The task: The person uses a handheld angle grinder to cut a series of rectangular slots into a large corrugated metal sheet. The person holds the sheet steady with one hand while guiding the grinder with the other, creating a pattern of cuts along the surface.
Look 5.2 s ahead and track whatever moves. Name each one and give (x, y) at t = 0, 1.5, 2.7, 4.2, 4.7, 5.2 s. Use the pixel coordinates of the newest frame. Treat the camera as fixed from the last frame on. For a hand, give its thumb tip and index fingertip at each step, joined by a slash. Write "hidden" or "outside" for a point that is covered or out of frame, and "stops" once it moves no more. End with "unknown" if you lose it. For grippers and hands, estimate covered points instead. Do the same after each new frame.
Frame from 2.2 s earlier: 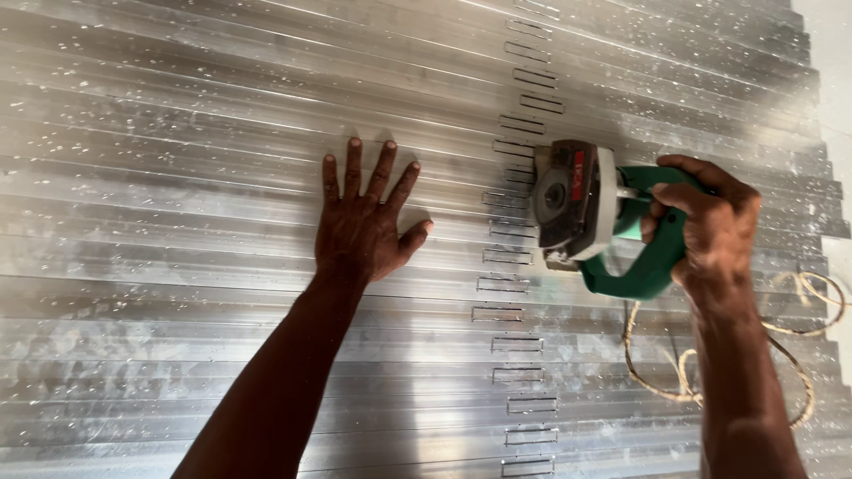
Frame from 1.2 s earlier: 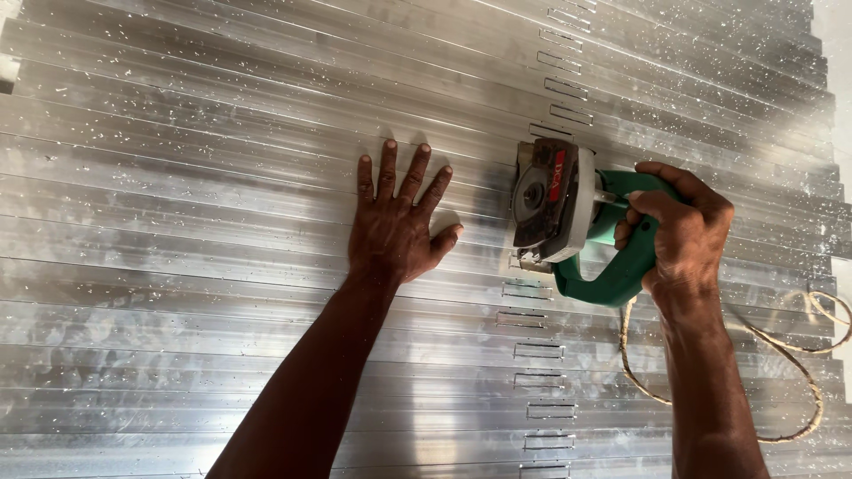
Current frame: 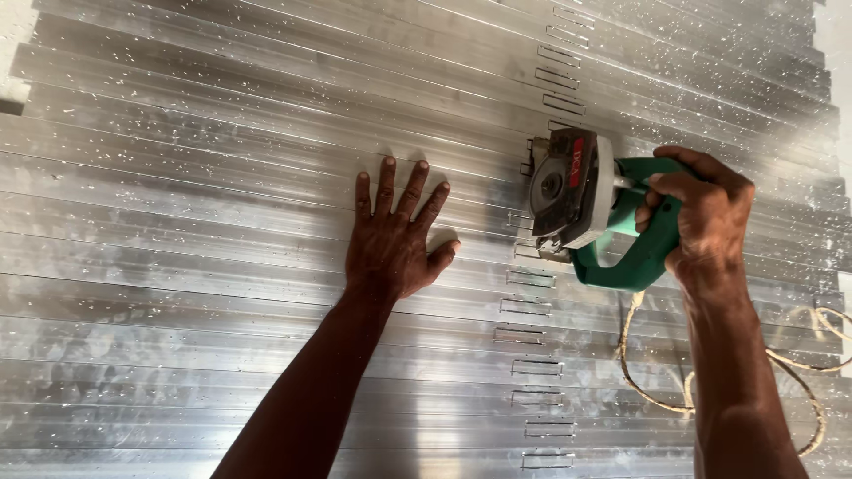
green and grey handheld power cutter: (606, 204) (605, 210) (650, 225) (647, 223) (684, 183) (692, 180)
left hand: (458, 242)/(444, 181) (455, 246)/(440, 183) (449, 244)/(435, 184) (447, 247)/(434, 184) (451, 253)/(434, 189) (431, 253)/(420, 183)
right hand: (663, 179)/(653, 158) (659, 191)/(654, 166) (712, 205)/(705, 180) (707, 207)/(703, 181) (742, 123)/(726, 114) (750, 110)/(732, 109)

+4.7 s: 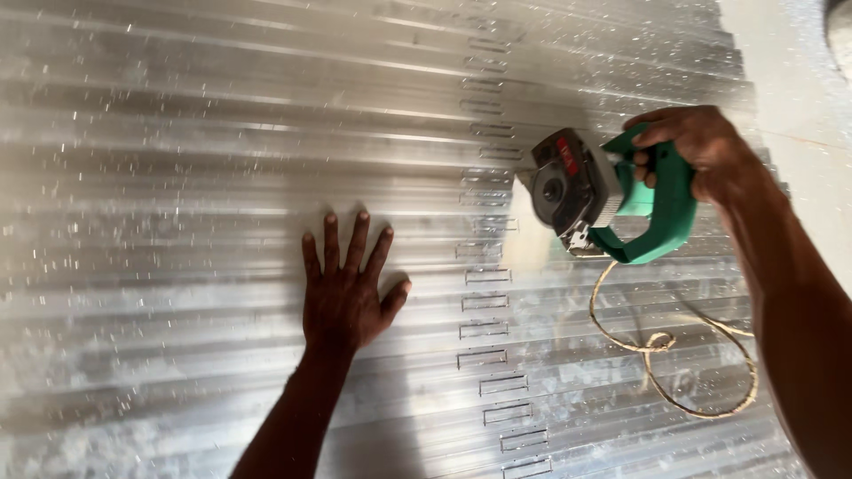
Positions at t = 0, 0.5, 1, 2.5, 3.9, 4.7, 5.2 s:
green and grey handheld power cutter: (606, 193) (610, 191) (619, 184) (612, 197) (594, 207) (589, 177) (600, 188)
left hand: (410, 282)/(387, 226) (390, 286)/(372, 223) (396, 283)/(382, 220) (495, 340)/(478, 301) (678, 253)/(690, 290) (646, 247)/(639, 300) (630, 278)/(592, 276)
right hand: (642, 139)/(630, 131) (645, 128)/(633, 127) (647, 117)/(631, 119) (619, 114)/(606, 127) (608, 141)/(599, 154) (633, 116)/(642, 77) (627, 132)/(621, 112)

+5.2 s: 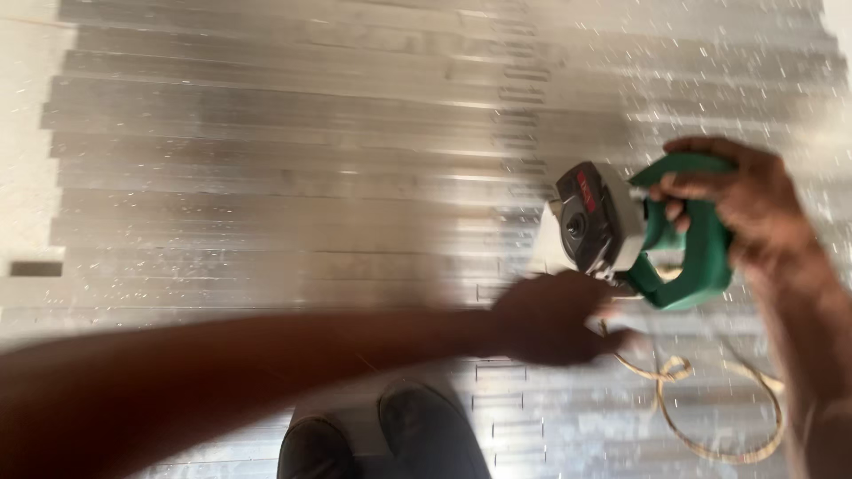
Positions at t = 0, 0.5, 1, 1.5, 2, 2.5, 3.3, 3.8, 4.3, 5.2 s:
green and grey handheld power cutter: (635, 226) (592, 232) (602, 229) (612, 237) (612, 243) (601, 240) (604, 248) (605, 246) (610, 249) (631, 246)
left hand: (635, 339)/(608, 320) (658, 288)/(626, 242) (587, 321)/(625, 327) (598, 300)/(645, 323) (604, 301)/(642, 328) (597, 295)/(631, 312) (591, 300)/(629, 322) (593, 303)/(630, 323) (602, 305)/(639, 328) (618, 300)/(663, 321)
right hand: (669, 176)/(670, 147) (630, 212)/(634, 182) (640, 210)/(641, 179) (647, 226)/(647, 198) (648, 237)/(647, 206) (637, 229)/(632, 198) (640, 242)/(638, 209) (642, 243)/(640, 210) (649, 246)/(647, 212) (670, 233)/(668, 201)

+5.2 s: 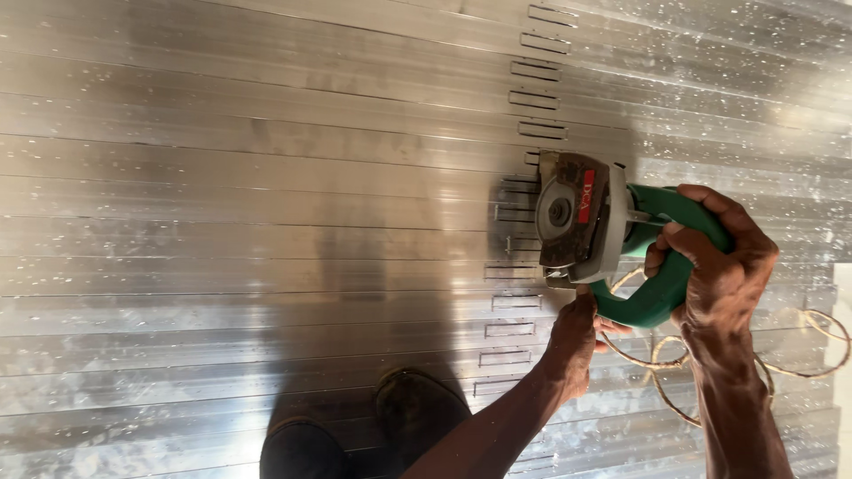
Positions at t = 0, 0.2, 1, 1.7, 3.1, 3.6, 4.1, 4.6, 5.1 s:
green and grey handheld power cutter: (616, 233) (614, 232) (617, 230) (618, 225) (621, 214) (615, 213) (619, 212) (616, 211) (605, 212)
left hand: (582, 284)/(619, 313) (581, 278)/(619, 312) (579, 281)/(606, 301) (579, 277)/(609, 301) (587, 264)/(624, 294) (578, 262)/(618, 289) (578, 264)/(615, 281) (580, 264)/(610, 274) (570, 267)/(610, 290)
right hand: (672, 229)/(679, 193) (668, 226)/(675, 191) (671, 234)/(678, 195) (672, 235)/(682, 196) (677, 215)/(683, 173) (668, 220)/(674, 179) (668, 220)/(674, 178) (668, 220)/(675, 178) (658, 209)/(664, 166)

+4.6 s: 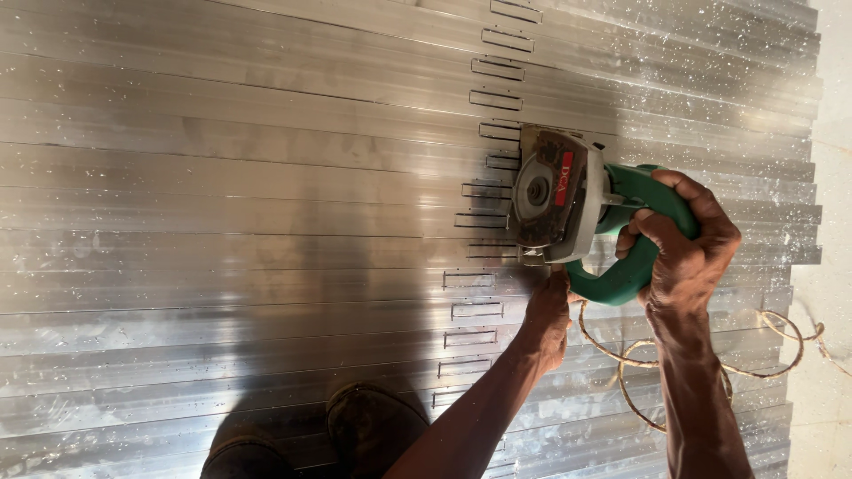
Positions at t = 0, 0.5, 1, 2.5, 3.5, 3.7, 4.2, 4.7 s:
green and grey handheld power cutter: (594, 209) (584, 208) (574, 206) (585, 202) (586, 185) (589, 185) (591, 187) (600, 190)
left hand: (556, 261)/(584, 272) (547, 263)/(584, 287) (538, 268)/(554, 272) (544, 259)/(581, 276) (550, 242)/(579, 248) (548, 240)/(569, 246) (549, 244)/(567, 250) (560, 250)/(595, 267)
right hand: (645, 217)/(653, 176) (637, 205)/(644, 163) (622, 210)/(627, 168) (634, 202)/(640, 160) (637, 185)/(643, 143) (638, 187)/(646, 144) (639, 192)/(647, 149) (655, 192)/(664, 150)

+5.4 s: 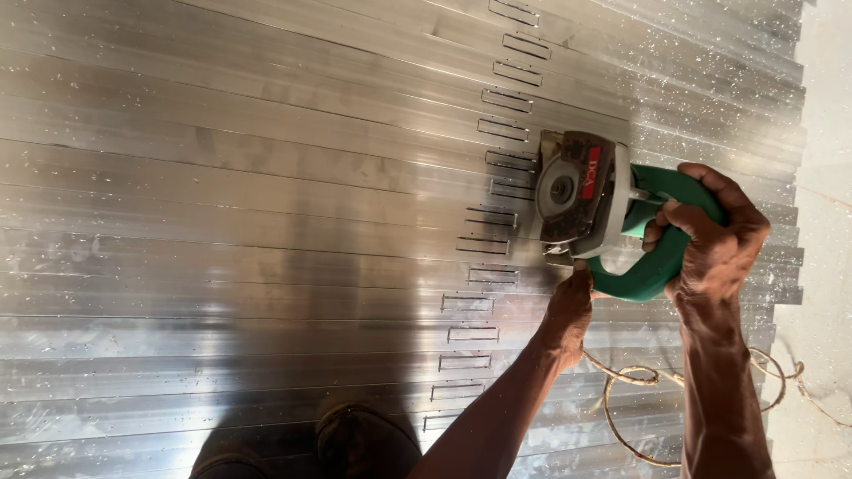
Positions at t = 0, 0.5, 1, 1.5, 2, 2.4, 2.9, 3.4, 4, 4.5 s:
green and grey handheld power cutter: (619, 212) (623, 212) (621, 212) (621, 211) (628, 212) (626, 197) (622, 194) (620, 193) (617, 190) (612, 184)
left hand: (577, 258)/(613, 281) (580, 258)/(611, 282) (575, 263)/(607, 289) (578, 262)/(605, 284) (582, 257)/(624, 282) (582, 244)/(621, 264) (575, 245)/(610, 262) (573, 241)/(611, 259) (570, 242)/(602, 257) (570, 238)/(611, 258)
right hand: (675, 211)/(680, 171) (677, 214)/(683, 175) (673, 217)/(680, 177) (672, 218)/(682, 179) (685, 213)/(689, 173) (683, 193)/(688, 154) (677, 197)/(682, 156) (677, 196)/(679, 157) (674, 195)/(675, 157) (674, 177)/(676, 137)

